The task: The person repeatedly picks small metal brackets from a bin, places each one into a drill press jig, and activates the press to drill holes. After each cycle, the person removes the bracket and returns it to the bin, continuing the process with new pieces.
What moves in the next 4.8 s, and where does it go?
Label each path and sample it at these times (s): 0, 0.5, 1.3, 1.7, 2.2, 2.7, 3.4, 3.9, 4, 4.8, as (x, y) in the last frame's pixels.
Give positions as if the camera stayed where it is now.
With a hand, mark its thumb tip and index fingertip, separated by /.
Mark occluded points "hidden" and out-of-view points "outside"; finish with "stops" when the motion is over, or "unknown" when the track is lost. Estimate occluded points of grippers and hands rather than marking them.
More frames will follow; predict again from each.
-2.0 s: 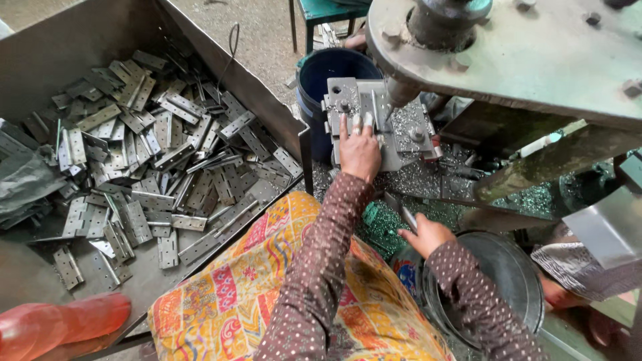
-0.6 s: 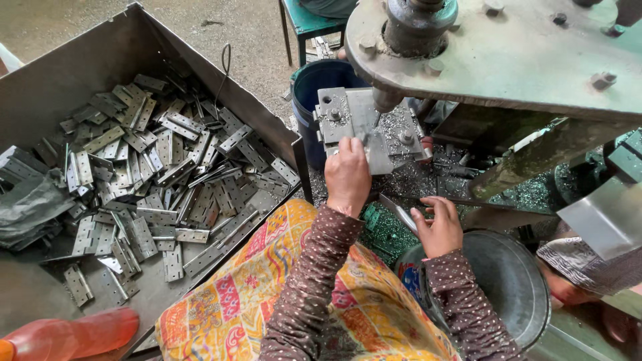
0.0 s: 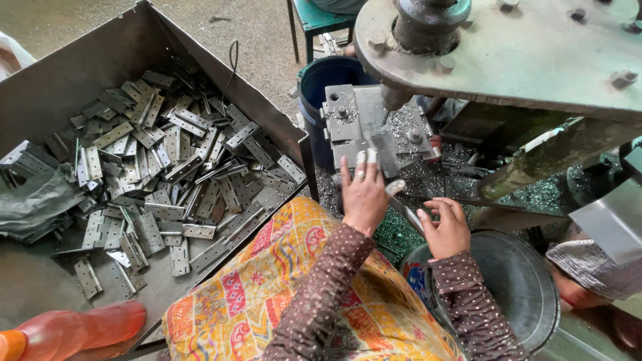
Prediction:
metal press lever handle: (408, 215) (396, 228) (403, 214) (400, 225) (399, 227) (401, 205) (405, 205) (394, 203) (402, 209) (400, 214)
steel hinge bracket: (379, 155) (372, 138) (369, 119) (366, 115) (364, 105) stops
steel hinge bracket: (169, 228) (169, 228) (169, 228) (169, 228) hidden hidden (138, 232) (142, 243) (161, 239) (370, 152)
left hand: (382, 183)/(374, 164) (373, 159)/(367, 144) (374, 147)/(370, 148) (373, 150)/(367, 150) (370, 156)/(369, 150) (191, 227)/(170, 225) (159, 225)/(155, 226) (153, 247)/(139, 242) (163, 241)/(159, 230) (377, 170)/(370, 150)
right hand: (419, 210)/(426, 203) (395, 239)/(408, 231) (406, 234)/(421, 230) (396, 242)/(409, 236) (399, 244)/(413, 234) (409, 215)/(423, 205) (408, 214)/(420, 206) (399, 213)/(408, 203) (403, 218)/(412, 208) (400, 222)/(410, 208)

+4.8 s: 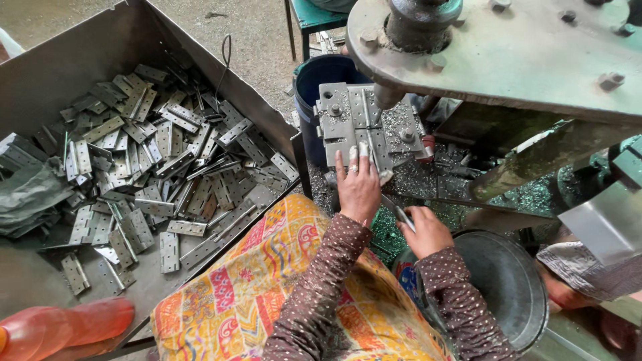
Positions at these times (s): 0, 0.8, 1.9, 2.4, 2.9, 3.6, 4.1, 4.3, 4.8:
metal press lever handle: (399, 214) (399, 212) (396, 222) (399, 209) (400, 211) (402, 215) (394, 229) (398, 215) (401, 213)
steel hinge bracket: (369, 150) (364, 124) (361, 108) (368, 140) (376, 146) (373, 151) (366, 137) (366, 126) (366, 114)
left hand: (376, 169)/(369, 149) (368, 146)/(363, 136) (365, 132)/(358, 130) (382, 166)/(366, 160) (389, 159)/(383, 158) (388, 171)/(367, 152) (368, 160)/(362, 143) (372, 150)/(364, 138) (370, 140)/(365, 137)
right hand: (399, 222)/(409, 209) (397, 234)/(415, 229) (395, 239)/(412, 234) (397, 220)/(411, 215) (397, 224)/(410, 216) (397, 227)/(412, 217) (392, 245)/(407, 239) (398, 238)/(415, 235) (401, 234)/(419, 230)

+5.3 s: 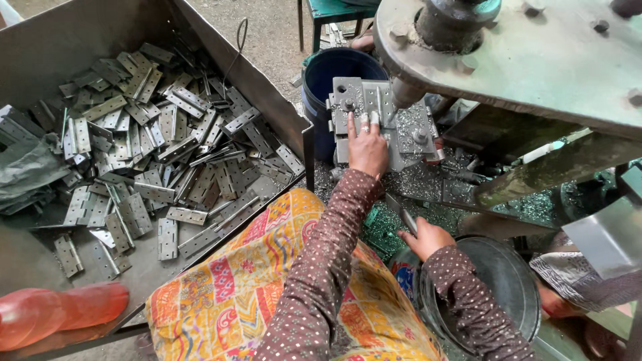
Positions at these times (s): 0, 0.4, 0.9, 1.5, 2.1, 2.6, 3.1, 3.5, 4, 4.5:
metal press lever handle: (403, 216) (402, 223) (413, 208) (414, 212) (409, 218) (402, 232) (402, 224) (407, 218) (406, 222) (406, 227)
steel hinge bracket: hidden hidden hidden (169, 191) (388, 157) (385, 141) (383, 129) (385, 130) (385, 131) (385, 122)
left hand: (382, 142)/(376, 148) (369, 154)/(366, 142) (133, 226)/(108, 232) (173, 201)/(153, 195) (387, 186)/(382, 164) (387, 166)/(383, 150) (387, 152)/(381, 145) (386, 160)/(382, 158) stops

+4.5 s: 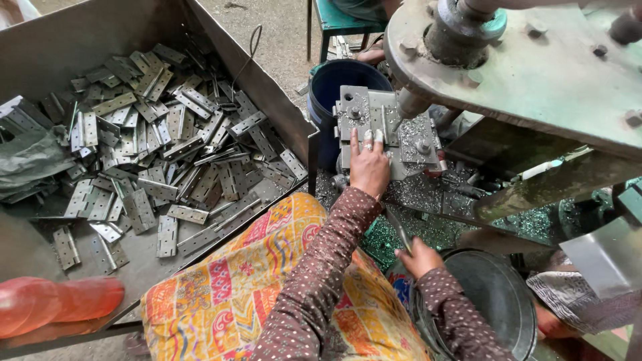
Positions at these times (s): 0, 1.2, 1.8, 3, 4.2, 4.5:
metal press lever handle: (400, 231) (410, 219) (407, 216) (396, 235) (401, 225) (416, 215)
steel hinge bracket: (383, 124) (398, 177) (357, 142) (382, 128) (387, 102) (387, 102)
left hand: (383, 157)/(378, 160) (401, 180)/(403, 167) (379, 161)/(355, 145) (387, 155)/(381, 147) (380, 155)/(379, 152) (233, 197)/(220, 188)
right hand: (398, 249)/(414, 245) (413, 226)/(421, 218) (412, 227)/(419, 220) (394, 249)/(407, 245) (395, 245)/(408, 242) (415, 233)/(430, 230)

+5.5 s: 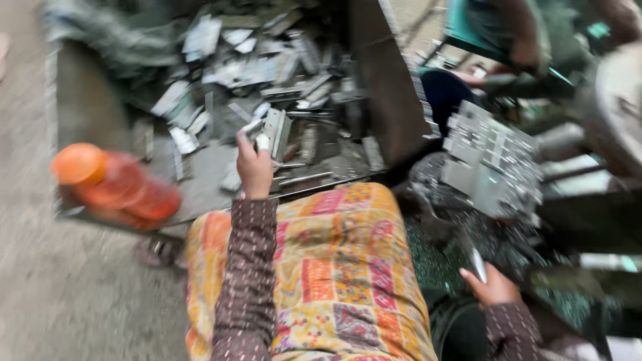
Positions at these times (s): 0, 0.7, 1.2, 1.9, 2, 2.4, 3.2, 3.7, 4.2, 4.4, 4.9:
metal press lever handle: (475, 259) (478, 262) (458, 270) (451, 267) (455, 266) (456, 267) (466, 265) (481, 260) (499, 272) stops
steel hinge bracket: (276, 133) (507, 206) (508, 181) (507, 180) (507, 186) (506, 165) (514, 150) (517, 162) (531, 235) (533, 192) (492, 176)
left hand: (262, 140)/(247, 127) (492, 228)/(495, 209) (497, 200)/(498, 181) (492, 203)/(492, 188) (497, 201)/(502, 179) (492, 191)/(486, 185) (495, 182)/(484, 187) (508, 192)/(492, 188) (516, 235)/(517, 228) (534, 213)/(529, 210) (493, 207)/(475, 177)
right hand: (463, 271)/(476, 279) (467, 274)/(486, 280) (453, 279)/(462, 283) (439, 281)/(452, 280) (447, 281)/(462, 285) (444, 280)/(456, 281) (454, 281)/(468, 287) (487, 271)/(496, 270) (515, 274)/(530, 270) (515, 276)/(528, 273) (515, 275)/(523, 272)

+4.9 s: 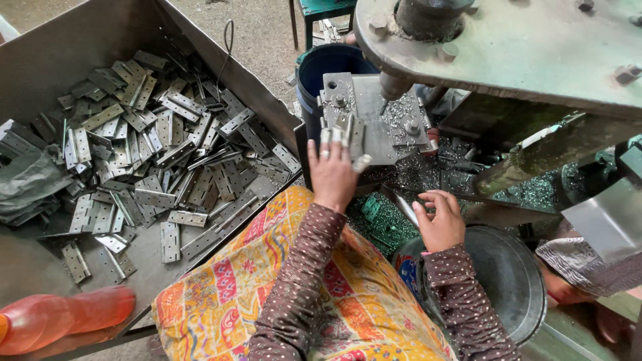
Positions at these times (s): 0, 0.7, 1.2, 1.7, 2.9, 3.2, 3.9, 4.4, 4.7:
metal press lever handle: (405, 208) (400, 218) (399, 211) (401, 203) (396, 223) (398, 215) (412, 202) (415, 203) (410, 203)
steel hinge bracket: (348, 133) (373, 130) (371, 130) (370, 119) (365, 101) stops
left hand: (366, 158)/(341, 140) (373, 155)/(367, 135) (372, 155)/(366, 139) (372, 148)/(369, 141) (370, 130)/(365, 135) (364, 149)/(358, 143) (161, 245)/(155, 240) (179, 242)/(153, 239) (172, 237)/(167, 236)
right hand: (417, 204)/(423, 197) (393, 232)/(410, 229) (396, 228)/(411, 225) (398, 224)/(416, 221) (394, 235)/(407, 236) (398, 232)/(411, 227) (429, 203)/(436, 198) (427, 202)/(436, 200) (422, 201)/(431, 200)

